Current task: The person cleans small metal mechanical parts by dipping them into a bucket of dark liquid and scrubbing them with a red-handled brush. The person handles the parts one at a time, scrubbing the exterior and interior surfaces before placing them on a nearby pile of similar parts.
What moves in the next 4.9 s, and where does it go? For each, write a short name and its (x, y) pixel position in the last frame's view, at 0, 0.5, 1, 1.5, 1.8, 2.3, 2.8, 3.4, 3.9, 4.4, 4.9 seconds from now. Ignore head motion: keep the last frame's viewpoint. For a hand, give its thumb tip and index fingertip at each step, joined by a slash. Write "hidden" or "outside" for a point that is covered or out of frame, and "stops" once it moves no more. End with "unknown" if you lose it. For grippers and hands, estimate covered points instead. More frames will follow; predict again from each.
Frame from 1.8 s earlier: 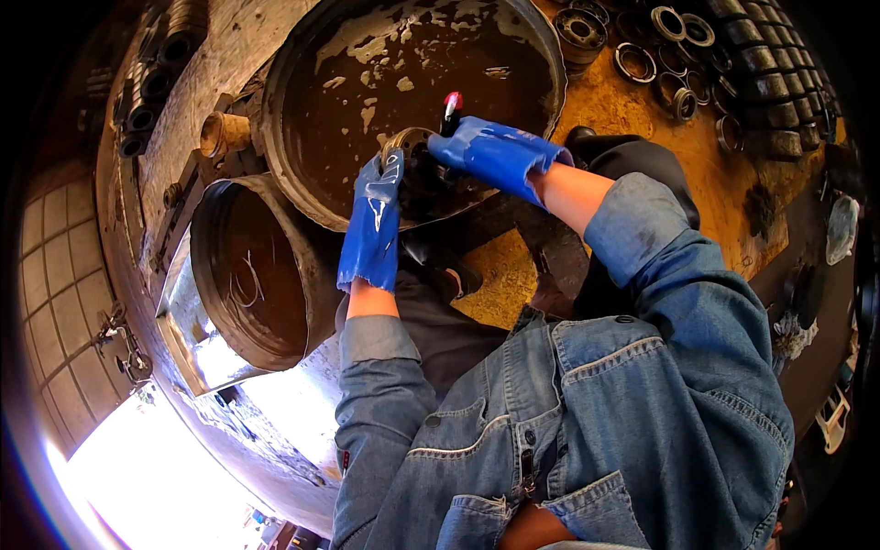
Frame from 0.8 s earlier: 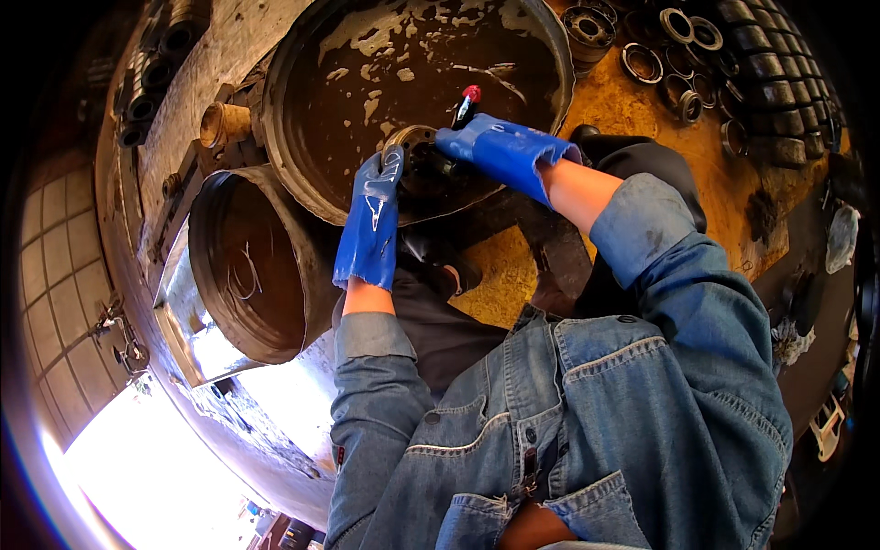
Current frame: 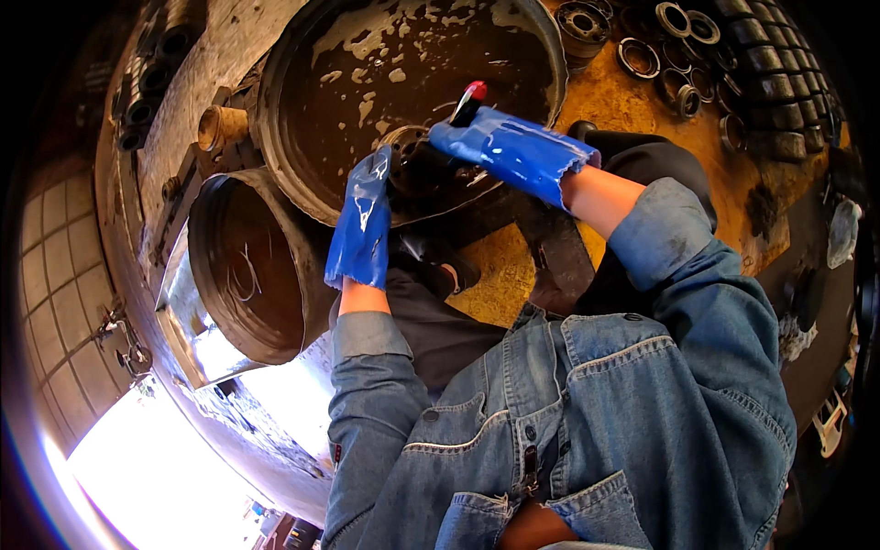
red-tipped cleaning brush: (458, 121) (475, 85) (468, 127) (468, 97) (448, 107) (461, 103) (454, 137) (458, 135) (436, 132) (457, 131) (467, 132)
left hand: (399, 156)/(398, 158) (422, 169)/(415, 140) (398, 149)/(394, 148) (414, 163)/(407, 155) (416, 160)/(410, 152) (411, 162)/(406, 155) (404, 158)/(399, 151) (401, 155)/(397, 149) (395, 155)/(401, 145) stops
right hand: (441, 129)/(460, 147) (452, 90)/(461, 94) (458, 131)/(462, 155) (448, 97)/(455, 112) (423, 111)/(426, 130) (440, 109)/(456, 122) (437, 154)/(454, 162) (447, 145)/(452, 141) (428, 146)/(437, 145) (438, 161)/(440, 153) (462, 133)/(449, 119)

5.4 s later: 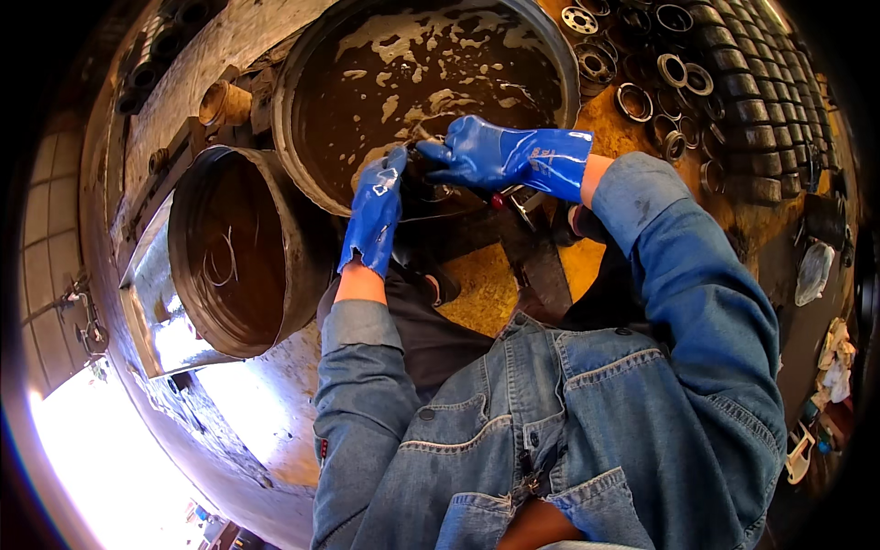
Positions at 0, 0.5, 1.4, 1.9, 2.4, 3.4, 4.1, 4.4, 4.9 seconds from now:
red-tipped cleaning brush: (461, 176) (455, 136) (472, 121) (450, 168) (468, 127) (499, 94) (491, 102) (483, 137) (464, 134)
round perforated metal part: (421, 173) (428, 170) (422, 165) (421, 168) (428, 169) (451, 155) (412, 140) (402, 142) (430, 156)
left hand: (402, 152)/(405, 151) (405, 152)/(409, 152) (407, 157)/(407, 153) (407, 153)/(406, 149) (417, 153)/(413, 146) (451, 182)/(435, 151) (390, 136)/(395, 133) (377, 129)/(386, 128) (384, 126)/(400, 121)
right hand: (436, 181)/(427, 150) (450, 156)/(450, 159) (458, 116)/(469, 127) (442, 169)/(448, 176) (451, 122)/(449, 132) (485, 105)/(477, 104) (475, 84)/(472, 92) (476, 114)/(475, 121) (481, 120)/(493, 119)

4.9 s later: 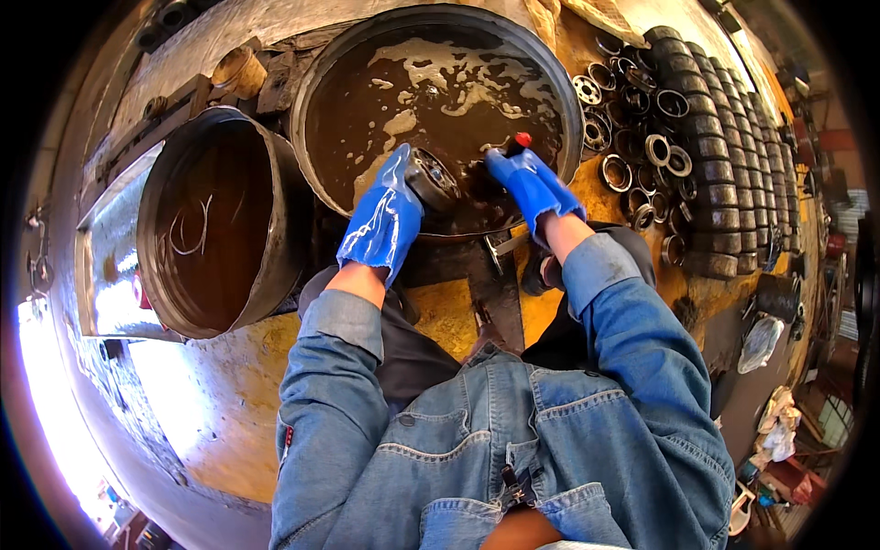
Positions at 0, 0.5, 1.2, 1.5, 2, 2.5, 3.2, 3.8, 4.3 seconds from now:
red-tipped cleaning brush: (503, 161) (446, 184) (493, 191) (378, 205) stops
round perforated metal part: (432, 179) (416, 199) (431, 163) (429, 154) (434, 148) (432, 131) (527, 102) stops
left hand: (399, 138)/(413, 139) (417, 153)/(403, 148) (404, 134)/(410, 132) (412, 134)/(415, 127) (414, 130)/(422, 130) (381, 117)/(394, 119) (401, 208)/(394, 202) (411, 199)/(403, 192) (430, 203)/(407, 186)
right hand: (494, 157)/(500, 160) (421, 177)/(425, 172) (489, 188)/(494, 176) (495, 157)/(503, 172) (448, 148)/(431, 162) (477, 140)/(441, 138) (529, 140)/(502, 121) (534, 133)/(502, 119) (537, 127)/(505, 119)

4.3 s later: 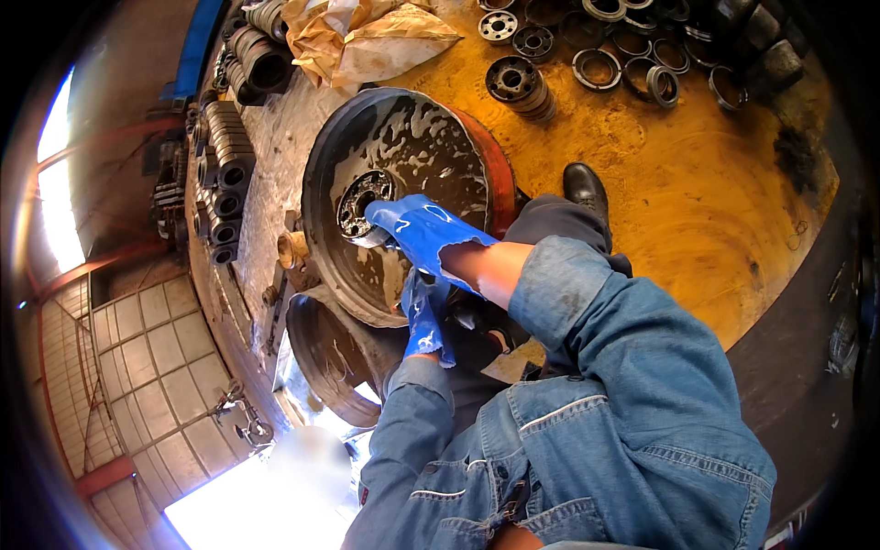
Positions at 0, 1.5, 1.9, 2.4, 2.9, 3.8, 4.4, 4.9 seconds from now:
round perforated metal part: (369, 206) (521, 77) (531, 70) (522, 78) (518, 79) (518, 80) (512, 74) (495, 75)
right hand: (382, 222)/(374, 227) (524, 113)/(539, 94) (533, 98)/(546, 93) (549, 98)/(538, 67) (548, 92)/(504, 80) (543, 91)/(497, 81) (530, 90)/(489, 68) (436, 215)/(423, 187)

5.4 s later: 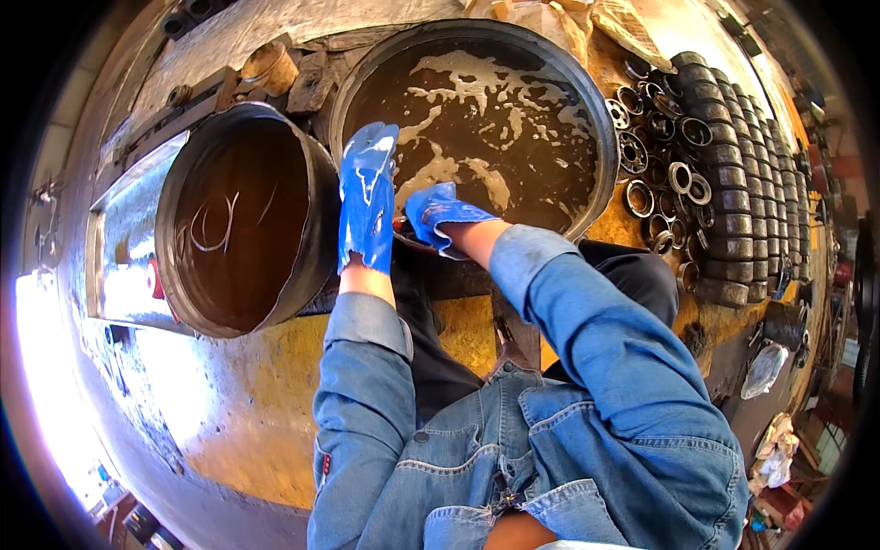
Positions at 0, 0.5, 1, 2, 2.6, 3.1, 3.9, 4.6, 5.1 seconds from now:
red-tipped cleaning brush: (413, 223) (515, 190) (531, 190) (525, 189) (528, 188) (526, 187) (535, 191) (529, 193) (524, 192)
left hand: (376, 168)/(378, 159) (459, 143)/(439, 134) (445, 108)/(410, 87) (404, 184)/(400, 175) (400, 209)/(394, 187) (382, 192)/(378, 161) (361, 153)/(355, 151) (346, 157)/(344, 149) (347, 189)/(346, 182)
right hand: (431, 235)/(423, 221) (494, 186)/(508, 184) (508, 196)/(519, 197) (509, 198)/(515, 198) (510, 199)/(515, 197) (509, 197)/(516, 197) (517, 205)/(525, 204) (512, 205)/(518, 202) (510, 202)/(511, 204)

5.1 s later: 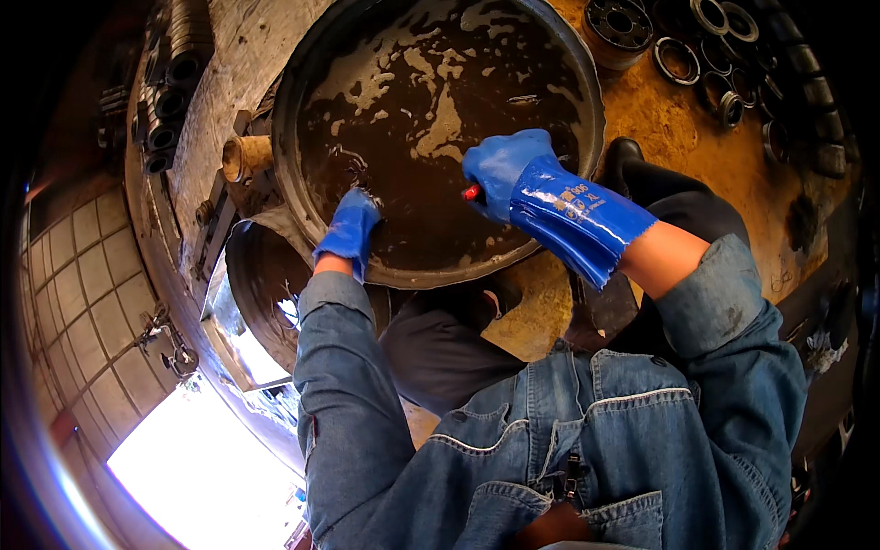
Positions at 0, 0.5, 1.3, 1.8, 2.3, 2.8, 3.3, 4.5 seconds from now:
red-tipped cleaning brush: (478, 191) (481, 193) (481, 186) (494, 139) (498, 167) (488, 164) (501, 164) (505, 142)
round brass-sided metal part: hidden hidden (362, 188) (414, 181) (458, 200) (467, 195) stops
left hand: (375, 206)/(374, 198) (373, 208)/(370, 190) (345, 176)/(358, 174) (386, 160)/(412, 157) (438, 176)/(452, 180) (491, 203)/(456, 190) (498, 215)/(469, 198) (476, 225)/(445, 185)
right hand: (483, 195)/(489, 192) (492, 201)/(498, 191) (485, 192)/(495, 185) (473, 132)/(485, 128) (487, 167)/(499, 165) (486, 194)/(493, 185) (487, 169)/(506, 156) (489, 149)/(511, 143)

